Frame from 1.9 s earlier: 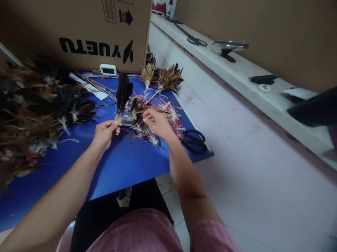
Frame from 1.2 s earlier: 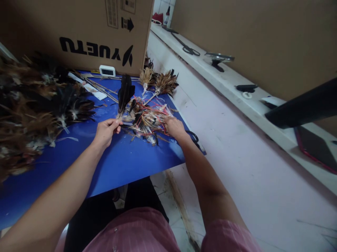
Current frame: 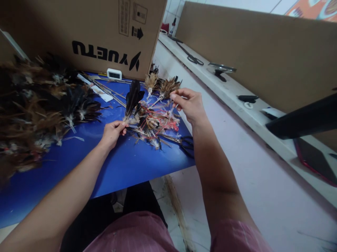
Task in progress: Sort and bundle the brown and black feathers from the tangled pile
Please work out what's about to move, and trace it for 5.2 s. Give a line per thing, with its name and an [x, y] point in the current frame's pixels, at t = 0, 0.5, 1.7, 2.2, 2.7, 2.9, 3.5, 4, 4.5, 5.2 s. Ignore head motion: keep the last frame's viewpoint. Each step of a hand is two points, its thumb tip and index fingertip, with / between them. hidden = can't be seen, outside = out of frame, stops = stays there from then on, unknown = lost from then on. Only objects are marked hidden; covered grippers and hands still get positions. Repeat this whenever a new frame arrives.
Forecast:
black feather bundle: [133, 100] [133, 100] [133, 99] [133, 99] [139, 103] [139, 102] [139, 102] [140, 104] [140, 109] [138, 109]
white tying string: [172, 104] [181, 74] hidden [128, 123] [129, 124] [129, 124] [129, 122] [129, 123] stops
right hand: [170, 95]/[171, 96] [186, 54]/[188, 58] [162, 118]/[154, 116] [132, 127]/[129, 129] [131, 124]/[130, 126] [130, 124]/[130, 126] [130, 124]/[131, 126] [129, 124]/[130, 126] stops

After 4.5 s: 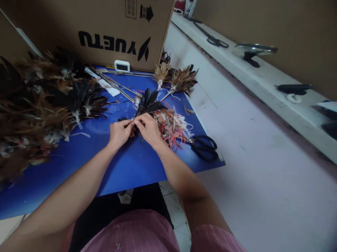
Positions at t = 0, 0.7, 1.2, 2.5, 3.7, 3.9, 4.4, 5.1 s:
black feather bundle: [147, 104] [145, 104] [142, 104] [132, 105] [125, 111] [124, 111] [121, 112] [117, 113]
white tying string: [133, 120] [134, 122] [133, 122] [137, 124] [135, 127] [135, 128] [135, 130] [135, 131]
left hand: [134, 122]/[137, 125] [135, 125]/[137, 128] [133, 123]/[135, 128] [137, 126]/[138, 126] [136, 124]/[134, 125] [137, 126]/[133, 125] [136, 127]/[134, 126] [138, 129]/[135, 128]

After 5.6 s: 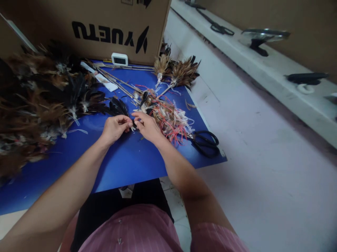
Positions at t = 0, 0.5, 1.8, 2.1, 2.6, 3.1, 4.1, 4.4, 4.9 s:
black feather bundle: [118, 108] [121, 108] [114, 110] [114, 110] [118, 106] [130, 108] [136, 106] [137, 105] [138, 104]
left hand: [133, 124]/[132, 124] [134, 125]/[132, 125] [131, 124]/[128, 123] [130, 125]/[127, 122] [132, 124]/[126, 120] [130, 123]/[126, 120] [130, 121]/[128, 119] stops
right hand: [136, 121]/[130, 116] [135, 122]/[131, 124] [133, 125]/[131, 126] [133, 125]/[131, 126] [131, 123]/[131, 121] [131, 123]/[132, 121] [131, 121]/[131, 119] [131, 122]/[130, 119] [132, 123]/[131, 122]

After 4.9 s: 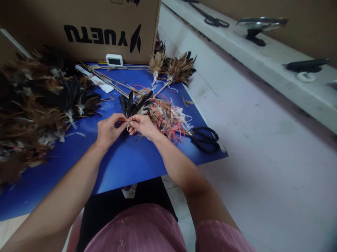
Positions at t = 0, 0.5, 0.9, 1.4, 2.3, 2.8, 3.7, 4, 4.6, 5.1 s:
black feather bundle: [134, 104] [135, 106] [134, 105] [135, 104] [130, 91] [119, 93] [105, 89] [79, 107] outside outside
white tying string: [128, 125] [129, 124] [128, 123] [128, 121] [126, 118] [125, 121] [115, 118] [96, 134] hidden hidden
left hand: [127, 123]/[126, 120] [127, 122]/[123, 117] [126, 122]/[121, 116] [124, 120]/[117, 114] [122, 118]/[116, 114] [127, 119]/[125, 123] [117, 117]/[113, 117] [97, 135]/[93, 133] outside [55, 182]/[55, 166]
right hand: [129, 123]/[128, 123] [128, 122]/[128, 122] [129, 122]/[130, 122] [133, 121]/[132, 121] [132, 116]/[129, 116] [129, 119]/[125, 120] [133, 118]/[129, 115] [133, 120]/[129, 116] [133, 121]/[128, 119] [120, 138]/[112, 135]

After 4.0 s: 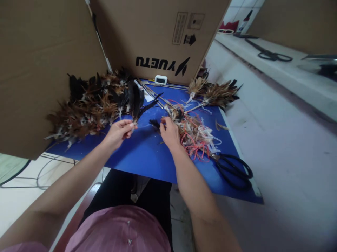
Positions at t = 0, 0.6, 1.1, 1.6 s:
black feather bundle: [137, 102] [60, 80] [68, 84] hidden
left hand: [135, 124]/[132, 123] [64, 99]/[57, 93] [100, 146]/[104, 136] [111, 156]/[118, 141]
right hand: [162, 124]/[160, 121] [161, 125]/[158, 123] [147, 135]/[143, 130] [161, 145]/[168, 132]

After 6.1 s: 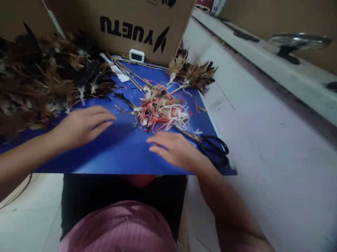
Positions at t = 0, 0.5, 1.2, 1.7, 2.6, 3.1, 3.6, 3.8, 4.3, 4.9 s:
tangle of strings and feather scraps: [161, 111] [161, 107] [162, 107] [162, 106] [162, 107] [161, 106] [153, 105] [155, 105] [157, 102] [150, 102]
small black feather: [123, 99] [127, 90] [132, 77] [142, 100] hidden hidden hidden hidden hidden hidden
right hand: [151, 149]/[145, 144] [156, 111]/[150, 110] [168, 111]/[161, 109] [169, 111]/[162, 108] [186, 98]/[180, 94] [190, 104]/[187, 101] [171, 110]/[165, 108] [181, 104]/[172, 102] [200, 99]/[194, 95] [182, 103]/[178, 103]

